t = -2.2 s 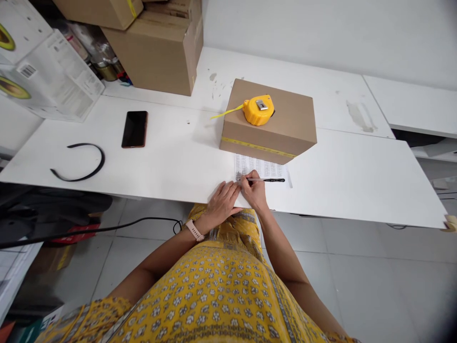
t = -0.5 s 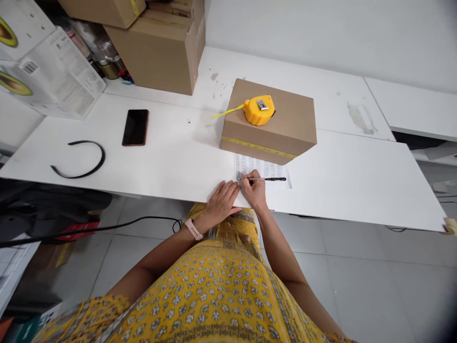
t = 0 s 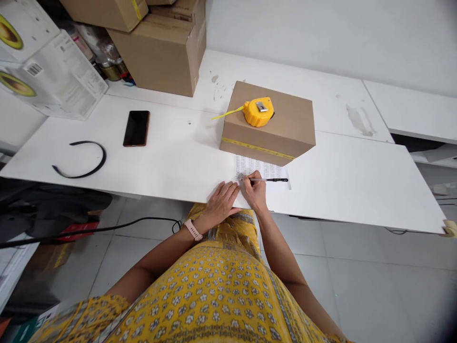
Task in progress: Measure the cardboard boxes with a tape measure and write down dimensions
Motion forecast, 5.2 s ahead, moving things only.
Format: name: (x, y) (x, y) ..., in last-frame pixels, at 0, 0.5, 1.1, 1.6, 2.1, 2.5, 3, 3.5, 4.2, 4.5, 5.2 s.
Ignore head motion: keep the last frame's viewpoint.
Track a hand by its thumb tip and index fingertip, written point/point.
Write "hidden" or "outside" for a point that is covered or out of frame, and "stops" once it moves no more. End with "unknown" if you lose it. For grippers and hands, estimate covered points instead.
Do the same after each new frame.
yellow tape measure: (258, 111) (258, 111) (258, 111) (258, 111) (258, 111) (258, 111) (258, 111) (258, 111) (258, 111) (258, 111) (252, 118)
black and clear pen: (265, 179) (264, 179) (271, 179) (265, 181) (265, 178) (267, 179) (265, 178) (278, 174) (335, 202) (338, 203) (326, 188)
right hand: (244, 176)/(247, 182) (244, 176)/(247, 182) (247, 176)/(251, 182) (244, 176)/(248, 182) (245, 177)/(248, 182) (245, 176)/(249, 182) (246, 176)/(249, 182) (252, 173)/(253, 175) (312, 176)/(310, 170) (314, 177)/(316, 166) (314, 176)/(312, 169)

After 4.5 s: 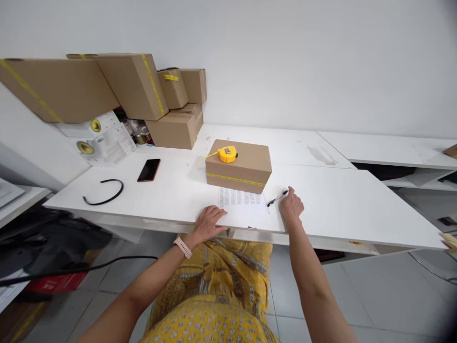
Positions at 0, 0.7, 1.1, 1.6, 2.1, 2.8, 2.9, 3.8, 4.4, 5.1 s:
yellow tape measure: (228, 153) (225, 155) (234, 160) (208, 140) (193, 146) (199, 147) (198, 147) (242, 195) (237, 196) (196, 171)
black and clear pen: (278, 197) (266, 182) stops
left hand: (225, 227)/(226, 214) (231, 162)/(222, 147) (228, 149)/(235, 162) (211, 128)/(213, 139) unknown
right hand: (289, 198)/(289, 189) (288, 197)/(288, 192) (270, 173)/(264, 171) (278, 146)/(283, 152) (265, 156)/(269, 159) (266, 155)/(267, 163) (271, 148)/(272, 156) (242, 141)/(248, 148) (243, 142)/(246, 149) (261, 160)/(261, 156)

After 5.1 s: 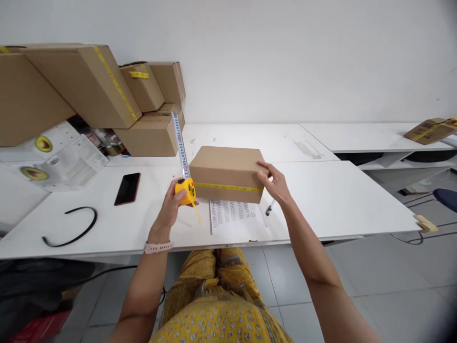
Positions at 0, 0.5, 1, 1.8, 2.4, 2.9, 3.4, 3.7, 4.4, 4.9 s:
cardboard box with yellow tape: (228, 173) (232, 166) (232, 164) (232, 163) (232, 180) (233, 176) stops
yellow tape measure: (186, 191) (218, 212) (227, 225) (227, 225) (218, 234) (229, 246) (230, 244) (202, 219) (195, 216) (195, 216)
black and clear pen: (270, 207) (270, 207) (270, 207) (270, 207) (270, 207) (270, 207) (270, 207) (274, 202) (283, 230) (239, 215)
left hand: (189, 190)/(186, 181) (221, 219)/(218, 197) (232, 230)/(231, 213) (231, 233)/(228, 211) (221, 246)/(220, 220) (229, 268)/(231, 233) (232, 261)/(226, 225) (204, 228)/(200, 208) (236, 247)/(236, 223) (228, 246)/(232, 229)
right hand: (258, 171)/(256, 164) (258, 147)/(250, 144) (254, 150)/(241, 139) (250, 148)/(244, 139) (242, 185)/(246, 172) (280, 164)/(267, 157) (249, 222)/(243, 221) (271, 199)/(279, 197) (293, 226)/(284, 233) (228, 216)/(230, 219)

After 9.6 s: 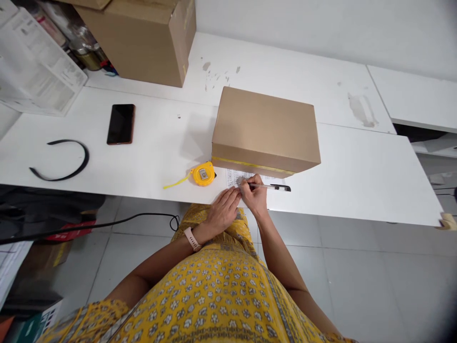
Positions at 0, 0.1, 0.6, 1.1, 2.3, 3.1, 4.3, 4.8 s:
yellow tape measure: (204, 174) (204, 174) (204, 174) (204, 174) (207, 174) (241, 167) (193, 93) (193, 92)
black and clear pen: (266, 186) (265, 186) (268, 185) (268, 184) (305, 191) (305, 195) stops
left hand: (236, 207)/(242, 194) (236, 207)/(242, 194) (237, 206)/(244, 194) (237, 205)/(243, 194) (212, 181)/(208, 163) (245, 174)/(242, 144) (201, 82)/(202, 84) (200, 81)/(202, 86)
right hand: (242, 180)/(248, 186) (243, 180)/(248, 186) (243, 180)/(249, 186) (243, 180)/(249, 186) (313, 184)/(308, 176) (324, 167)/(309, 181) (310, 125)/(309, 131) (306, 124)/(304, 123)

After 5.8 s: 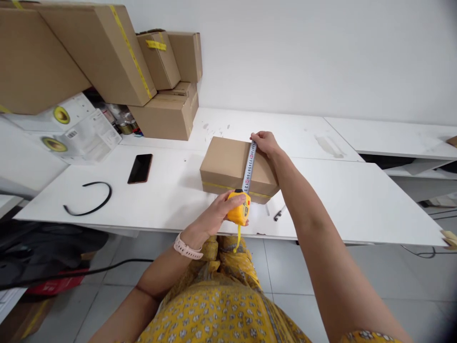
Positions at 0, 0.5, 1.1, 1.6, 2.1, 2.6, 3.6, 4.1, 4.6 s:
cardboard box with yellow tape: (239, 170) (239, 170) (244, 168) (248, 157) (247, 155) (246, 156) (247, 157) (247, 170) (240, 156)
yellow tape measure: (239, 208) (240, 213) (197, 184) (224, 202) (233, 226) (234, 222) (217, 217) (195, 181) (200, 177)
left hand: (248, 198)/(247, 201) (250, 200)/(248, 203) (201, 179)/(197, 172) (231, 209)/(225, 187) (241, 228)/(238, 212) (240, 229)/(237, 210) (221, 221)/(214, 200) (192, 177)/(193, 168) (203, 175)/(198, 167)
right hand: (249, 135)/(252, 141) (246, 138)/(251, 144) (274, 177)/(276, 165) (279, 141)/(270, 137) (270, 146)/(261, 129) (267, 145)/(257, 133) (272, 143)/(266, 129) (281, 164)/(289, 147) (265, 167)/(272, 154)

